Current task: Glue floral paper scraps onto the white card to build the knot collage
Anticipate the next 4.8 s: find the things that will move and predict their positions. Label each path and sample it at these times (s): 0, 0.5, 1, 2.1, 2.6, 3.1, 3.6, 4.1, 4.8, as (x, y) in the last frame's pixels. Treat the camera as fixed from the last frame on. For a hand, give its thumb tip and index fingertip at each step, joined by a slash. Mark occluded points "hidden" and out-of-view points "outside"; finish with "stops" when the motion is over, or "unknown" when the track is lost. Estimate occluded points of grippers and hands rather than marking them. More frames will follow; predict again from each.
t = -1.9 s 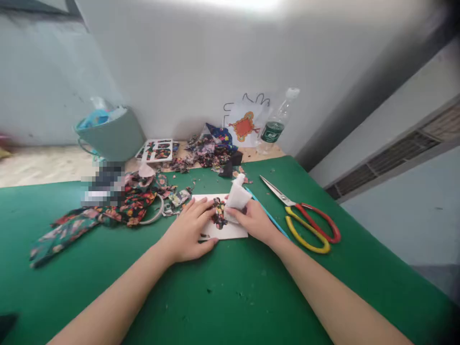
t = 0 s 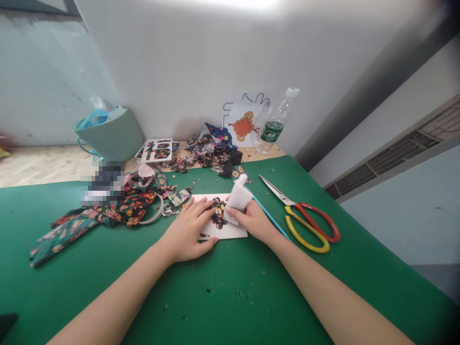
crumpled white tissue: (237, 197) (244, 202) (244, 201) (243, 201) (246, 201) stops
left hand: (215, 241)/(220, 211) (221, 233)/(214, 208) stops
right hand: (227, 208)/(225, 203) (229, 206)/(232, 209) (230, 205)/(233, 207) stops

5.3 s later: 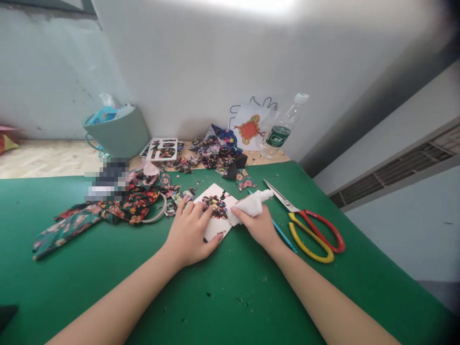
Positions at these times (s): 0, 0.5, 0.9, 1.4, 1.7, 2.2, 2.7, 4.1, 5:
left hand: (222, 235)/(217, 209) (222, 240)/(221, 211) (223, 240)/(221, 211) (222, 239)/(220, 211) (222, 241)/(220, 211) (222, 239)/(220, 211) (222, 245)/(222, 213) stops
right hand: (234, 207)/(235, 208) (236, 207)/(236, 208) (233, 208)/(235, 210) (232, 208)/(236, 212) (232, 208)/(235, 211) (231, 210)/(234, 213) (234, 205)/(235, 197) (232, 207)/(230, 203) (232, 206)/(230, 203)

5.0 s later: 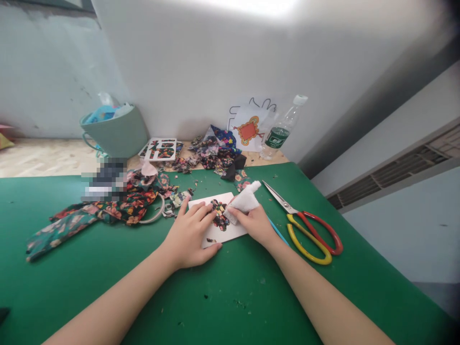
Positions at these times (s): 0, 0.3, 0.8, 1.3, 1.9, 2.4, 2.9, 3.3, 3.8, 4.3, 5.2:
white card with floral knot collage: (218, 218) (218, 218) (218, 218) (215, 216) (221, 215) (238, 197) (237, 187) (233, 192) (236, 190) (232, 196) (236, 194)
crumpled white tissue: (244, 200) (244, 200) (248, 202) (248, 207) (269, 202) (284, 204) (287, 204) (289, 211) (298, 211) (297, 215) (286, 200)
left hand: (220, 246)/(219, 214) (221, 246)/(220, 214) (221, 244)/(219, 214) (223, 243)/(217, 213) (219, 243)/(212, 195) (219, 238)/(202, 202) (218, 237)/(207, 204) (230, 242)/(227, 202) (232, 244)/(226, 200) (233, 248)/(226, 201) (203, 210)/(190, 181)
right hand: (230, 207)/(229, 204) (230, 207)/(229, 205) (233, 207)/(233, 206) (232, 210)/(234, 212) (258, 197)/(253, 194) (265, 206)/(264, 200) (259, 208)/(263, 209) (258, 213)/(264, 212) (263, 210)/(270, 208) (262, 212)/(269, 211) (263, 202)/(266, 201)

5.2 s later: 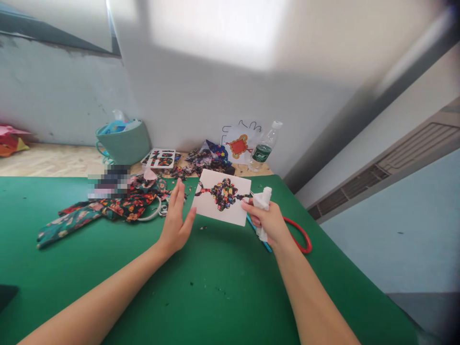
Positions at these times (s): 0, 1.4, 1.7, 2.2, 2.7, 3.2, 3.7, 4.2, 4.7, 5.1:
white card with floral knot collage: (223, 196) (224, 202) (218, 213) (208, 230) (214, 232) (211, 227) (210, 236) stops
crumpled white tissue: (262, 202) (257, 202) (250, 210) (236, 224) (236, 225) (238, 218) (239, 216) (227, 217) (214, 205) (218, 205)
small floral scrap: hidden hidden hidden hidden hidden hidden (182, 212) (184, 206) (200, 215) (200, 213)
left hand: (195, 208)/(185, 184) (182, 199)/(181, 199) (167, 211)/(171, 212) (169, 218)/(174, 218) (185, 214)/(187, 217) (173, 223)/(181, 222) (177, 211)/(179, 211) (187, 207)/(185, 204) (197, 220)/(201, 215) (195, 217)/(197, 212)
right hand: (243, 203)/(247, 203) (245, 210)/(249, 208) (241, 222)/(245, 221) (229, 239)/(230, 233) (228, 234)/(235, 240) (230, 224)/(236, 230) (232, 223)/(236, 225) (221, 221)/(222, 224) (203, 214)/(205, 210) (205, 216)/(207, 211)

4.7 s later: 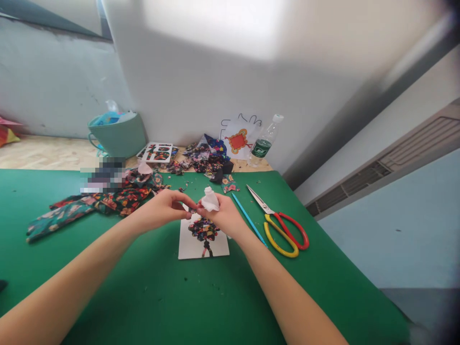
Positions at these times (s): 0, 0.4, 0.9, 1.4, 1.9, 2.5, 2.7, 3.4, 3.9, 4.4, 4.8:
crumpled white tissue: (210, 200) (214, 200) (218, 203) (217, 206) (222, 210) (218, 212) (214, 218) (228, 222) (213, 219) stops
left hand: (192, 215)/(197, 210) (190, 212)/(192, 207) (194, 205)/(199, 198) (201, 215)/(202, 213) (195, 216)/(202, 211) (202, 224)/(201, 229) (203, 219)/(201, 226) (201, 233)/(204, 216) (199, 242)/(206, 220) (199, 242)/(206, 217) (203, 227)/(209, 212)
right hand: (199, 209)/(201, 205) (200, 211)/(203, 206) (206, 212)/(205, 206) (206, 217)/(205, 211) (215, 218)/(219, 222) (211, 218)/(214, 220) (207, 232)/(208, 222) (223, 225)/(221, 231) (218, 223)/(214, 226) (215, 223)/(211, 226) (214, 223)/(213, 227)

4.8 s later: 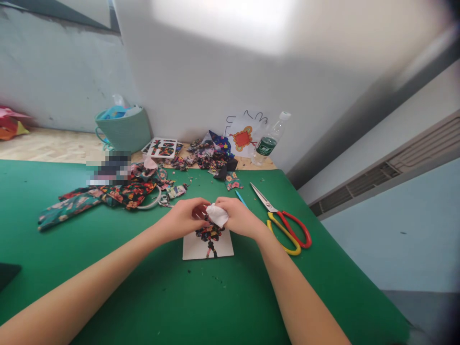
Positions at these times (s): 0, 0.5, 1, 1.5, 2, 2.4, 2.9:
crumpled white tissue: (217, 215) (223, 203) (226, 198) (226, 199) (223, 211) stops
left hand: (206, 223)/(212, 208) (211, 212)/(209, 209) (210, 209)/(206, 208) (211, 205)/(207, 209) (211, 222)/(213, 209) (207, 229)/(212, 215) (210, 216)/(212, 213)
right hand: (217, 218)/(216, 222) (211, 215)/(212, 208) (213, 210)/(215, 204) (213, 212)/(214, 206) (215, 223)/(213, 216) stops

